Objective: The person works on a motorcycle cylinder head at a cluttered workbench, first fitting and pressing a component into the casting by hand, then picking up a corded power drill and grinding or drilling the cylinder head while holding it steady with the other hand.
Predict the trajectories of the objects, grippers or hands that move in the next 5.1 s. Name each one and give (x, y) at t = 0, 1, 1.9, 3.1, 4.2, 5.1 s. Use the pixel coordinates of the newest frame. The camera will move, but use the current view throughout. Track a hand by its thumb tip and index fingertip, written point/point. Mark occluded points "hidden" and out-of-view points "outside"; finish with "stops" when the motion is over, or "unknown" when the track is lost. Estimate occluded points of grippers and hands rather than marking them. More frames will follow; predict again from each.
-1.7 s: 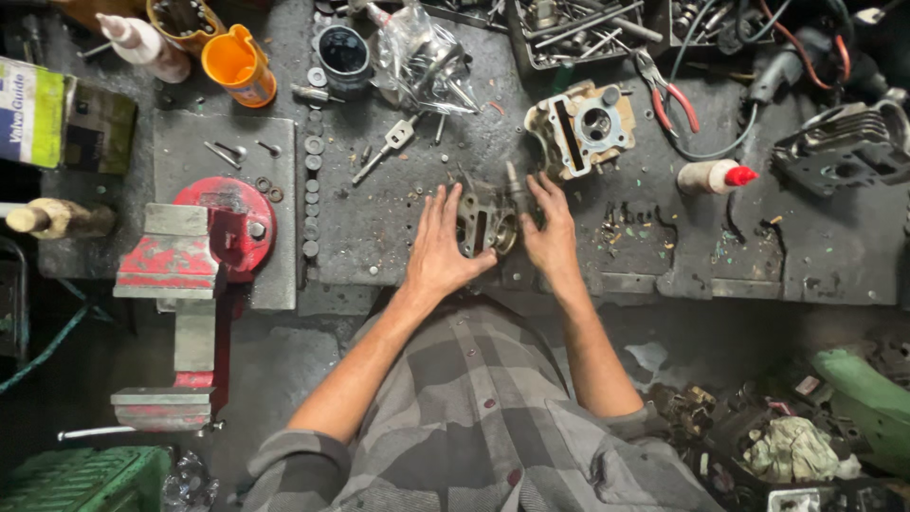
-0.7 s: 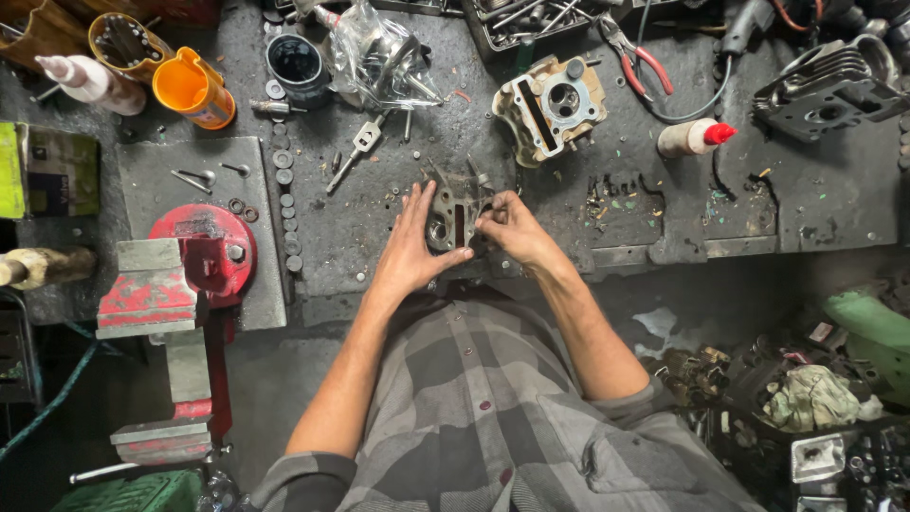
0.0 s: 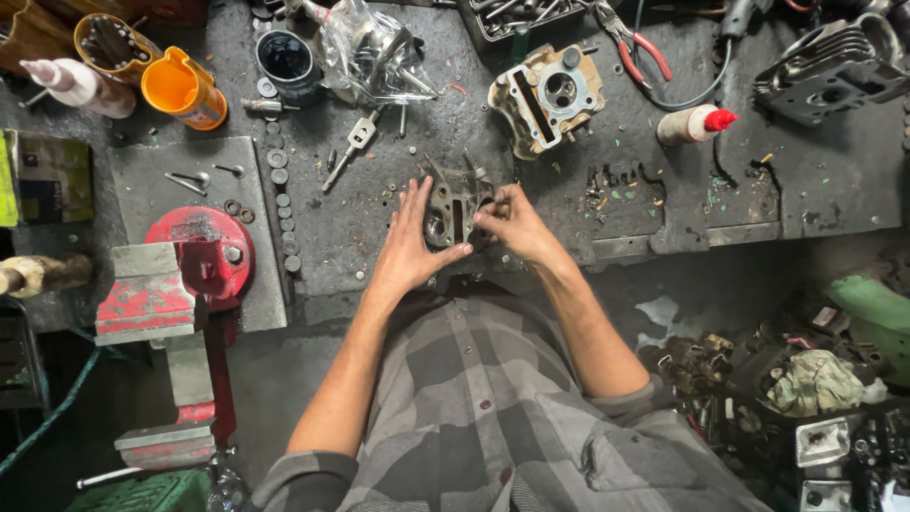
grey metal cylinder head: (455, 212) (456, 212) (454, 209) (366, 232) (369, 233) (377, 228)
left hand: (471, 255)/(425, 178) (470, 254)/(424, 177) (471, 253)/(423, 177) (388, 250)/(322, 214) (388, 258)/(323, 198) (383, 242)/(325, 193)
right hand: (475, 215)/(490, 198) (494, 212)/(503, 201) (471, 215)/(485, 199) (385, 226)/(395, 210) (413, 260)/(403, 236) (411, 256)/(393, 242)

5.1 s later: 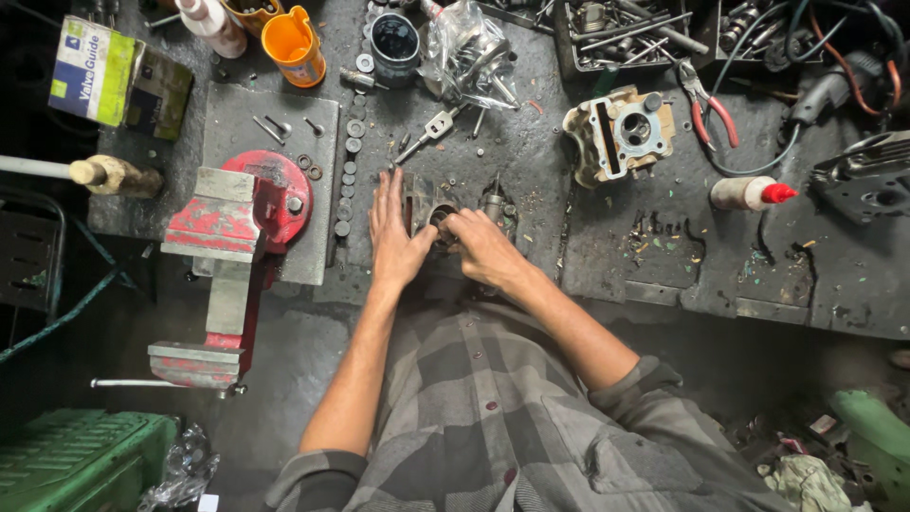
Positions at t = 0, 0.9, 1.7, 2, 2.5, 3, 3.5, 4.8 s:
long steel engine valve: (478, 122) (478, 122) (478, 122) (478, 122) (478, 122) (478, 122) hidden (500, 184)
right hand: (455, 249)/(444, 230) (455, 251)/(452, 230) (472, 257)/(456, 242) (493, 244)/(487, 232) (467, 248)/(451, 238) (503, 236)/(479, 215) (473, 131)/(494, 126) (509, 212)/(503, 210)

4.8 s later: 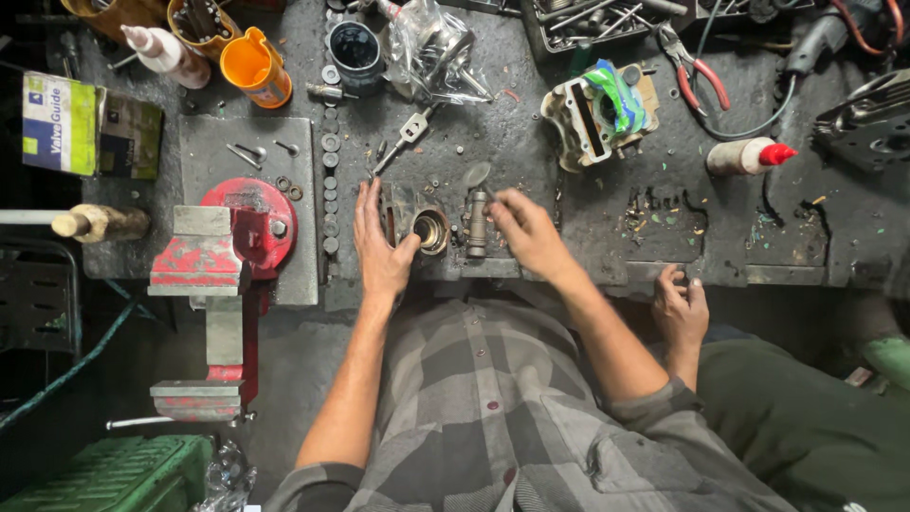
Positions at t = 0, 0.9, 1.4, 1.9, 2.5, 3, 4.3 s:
long steel engine valve: (481, 182) (485, 205) (479, 216) (468, 231) (505, 204) (465, 231) (491, 238)
right hand: (493, 209)/(488, 208) (484, 226)/(481, 227) (482, 230)/(477, 226) (470, 237)/(472, 235) (500, 227)/(494, 232) (474, 251)/(473, 253) (480, 255)/(481, 267)

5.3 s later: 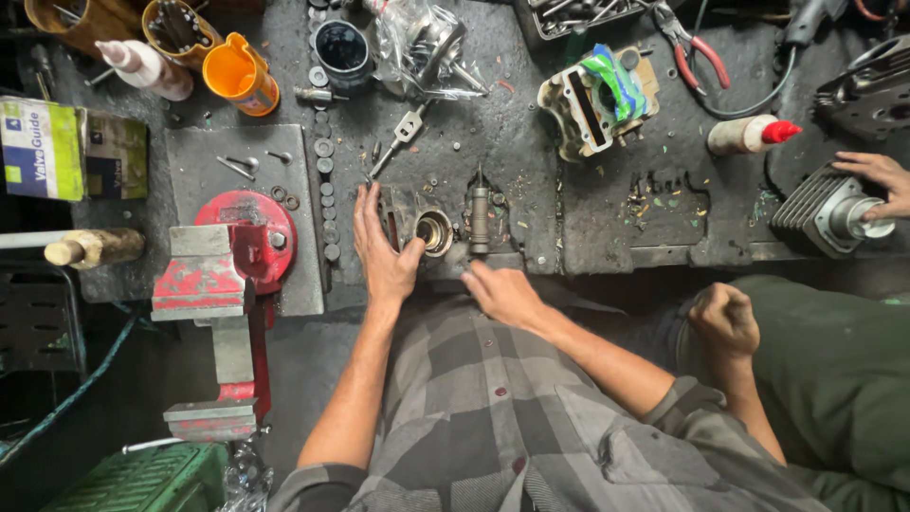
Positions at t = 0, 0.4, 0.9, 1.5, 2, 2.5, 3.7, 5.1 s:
long steel engine valve: (459, 257) (474, 251) (453, 259) (468, 249) (486, 250) (457, 263) (500, 245) (478, 244)
right hand: (470, 280)/(479, 276) (479, 269)/(480, 259) (464, 282)/(471, 276) (470, 270)/(475, 266) (478, 266)/(476, 260) (465, 283)/(471, 273) (487, 257)/(488, 258) (475, 262)/(480, 253)

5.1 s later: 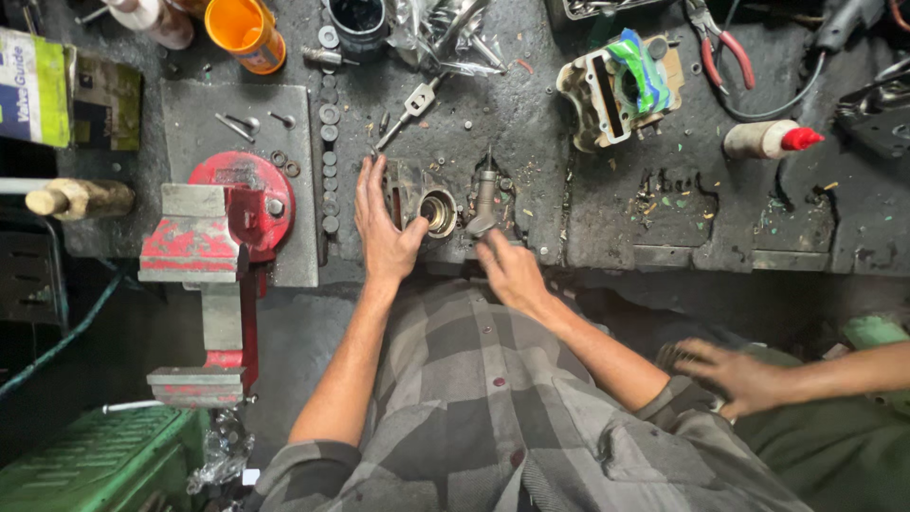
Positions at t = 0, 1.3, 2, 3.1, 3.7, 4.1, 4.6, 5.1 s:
grey metal cylinder head: (422, 205) (393, 242) (413, 208) (368, 249) (388, 259) (391, 257) (358, 204) (432, 198)
long steel engine valve: (481, 229) (527, 206) (523, 202) (469, 132) stops
left hand: (422, 218)/(376, 157) (324, 255)/(363, 179) (435, 249)/(395, 163) (309, 246)/(392, 182) (325, 262)/(408, 183) (334, 249)/(412, 190) (334, 241)/(324, 154) (455, 220)/(416, 154)
right hand: (477, 247)/(482, 238) (520, 227)/(514, 223) (515, 223)/(510, 216) (517, 204)/(522, 168) (533, 203)/(536, 184) (525, 223)/(530, 209) (509, 213)/(511, 201) (578, 215)/(572, 201)

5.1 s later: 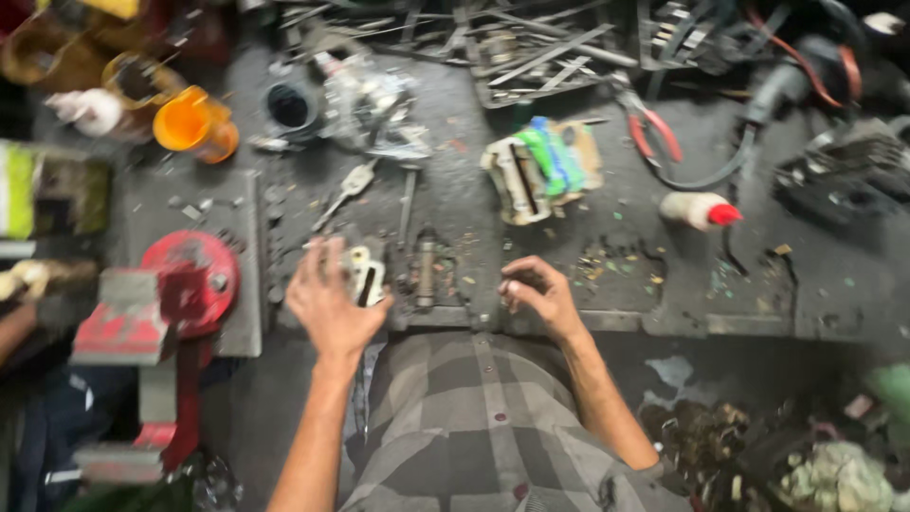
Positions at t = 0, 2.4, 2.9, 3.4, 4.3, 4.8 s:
right hand: (513, 285)/(508, 270) outside outside outside outside outside

